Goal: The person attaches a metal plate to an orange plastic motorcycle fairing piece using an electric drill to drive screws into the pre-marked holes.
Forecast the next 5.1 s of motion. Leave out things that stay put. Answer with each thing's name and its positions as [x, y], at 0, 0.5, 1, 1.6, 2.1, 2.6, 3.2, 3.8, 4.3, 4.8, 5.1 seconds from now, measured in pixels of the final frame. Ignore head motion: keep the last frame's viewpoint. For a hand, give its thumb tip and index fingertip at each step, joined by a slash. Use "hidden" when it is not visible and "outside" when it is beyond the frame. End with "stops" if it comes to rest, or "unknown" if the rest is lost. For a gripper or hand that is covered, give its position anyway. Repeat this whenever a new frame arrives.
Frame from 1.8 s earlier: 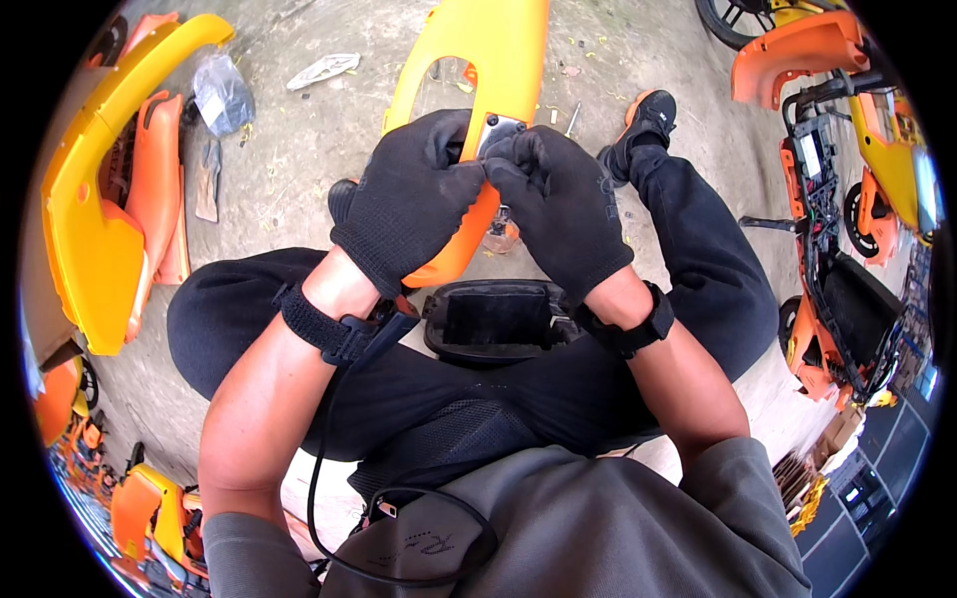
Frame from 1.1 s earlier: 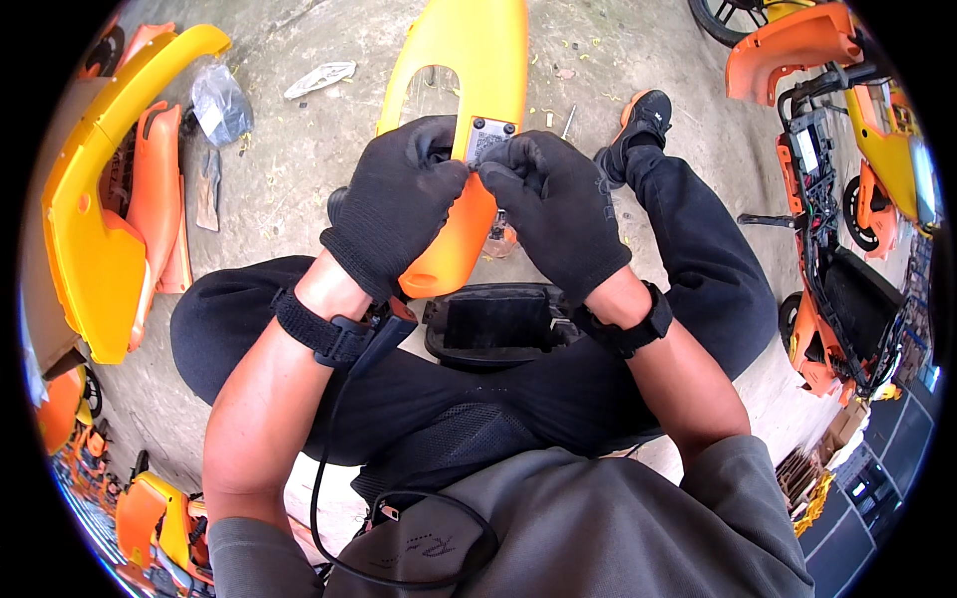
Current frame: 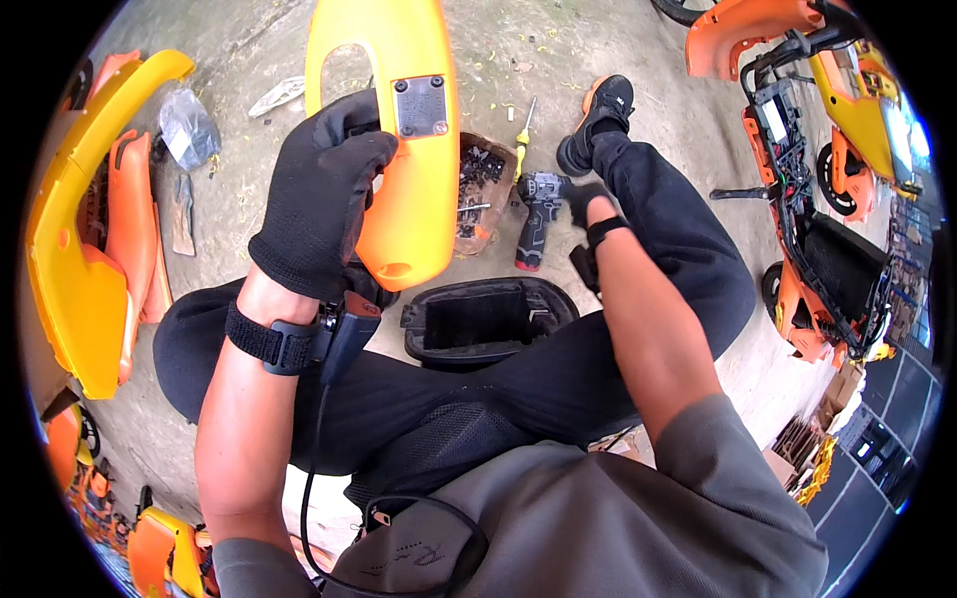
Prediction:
orange plastic fairing with metal plate: [395, 120] [386, 117] [398, 112] [406, 102] [415, 94] [421, 97] [427, 105] [440, 116] [438, 116] [445, 128] [440, 132]
grey cordless drill: [538, 206] [533, 190] [644, 84] [584, 194] [563, 202] [562, 203] [548, 218] [547, 236] [546, 238] [535, 259] [534, 262]
left hand: [411, 134]/[434, 106] [396, 149]/[416, 119] [401, 161]/[428, 114] [401, 162]/[418, 115] [403, 160]/[418, 109] [401, 166]/[416, 116] [404, 166]/[422, 126] [412, 184]/[432, 135] [412, 186]/[429, 135] [408, 191]/[433, 143] [411, 194]/[441, 150]
right hand: [579, 195]/[592, 202] [538, 214]/[554, 217] [620, 109]/[609, 93] [557, 266]/[550, 214] [552, 271]/[540, 230] [549, 265]/[535, 225] [558, 269]/[550, 232] [549, 284]/[540, 231] stops

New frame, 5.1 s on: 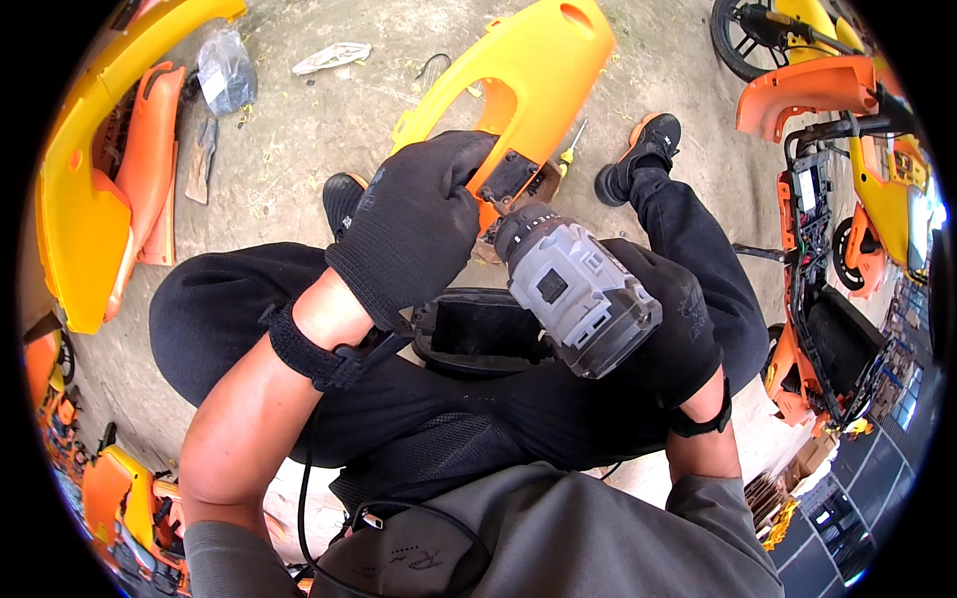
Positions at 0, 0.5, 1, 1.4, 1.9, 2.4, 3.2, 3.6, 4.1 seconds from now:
orange plastic fairing with metal plate: [507, 138] [505, 134] [507, 134] [507, 134] [506, 131] [509, 135] [506, 146] [470, 215] [496, 198]
grey cordless drill: [576, 290] [576, 289] [573, 290] [571, 290] [568, 292] [563, 295] [556, 302] [527, 335] [702, 208]
left hand: [465, 196]/[501, 156] [467, 197]/[504, 157] [466, 198]/[506, 157] [465, 201]/[509, 154] [464, 196]/[508, 154] [468, 200]/[511, 158] [476, 206]/[511, 171] [459, 260]/[470, 238] [494, 233]/[496, 218]
right hand: [584, 317]/[585, 261] [584, 317]/[586, 264] [582, 316]/[586, 263] [577, 316]/[581, 263] [581, 311]/[582, 262] [581, 309]/[579, 262] [575, 314]/[580, 268] [554, 352]/[551, 301] [648, 232]/[643, 183]

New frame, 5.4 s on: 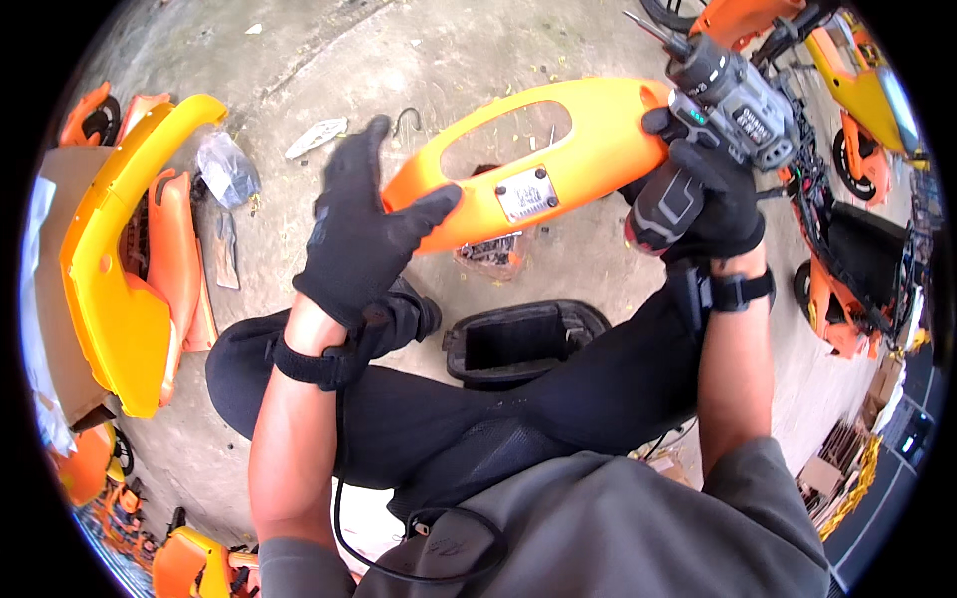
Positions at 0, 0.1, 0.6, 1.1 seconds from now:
orange plastic fairing with metal plate: [523, 164] [540, 198] [574, 254] [569, 281]
grey cordless drill: [718, 132] [718, 123] [695, 133] [665, 138]
left hand: [441, 196]/[389, 129] [472, 243]/[453, 181] [553, 353]/[573, 285] [538, 363]/[571, 308]
right hand: [673, 153]/[665, 105] [679, 163]/[663, 118] [666, 154]/[630, 106] [644, 164]/[606, 101]

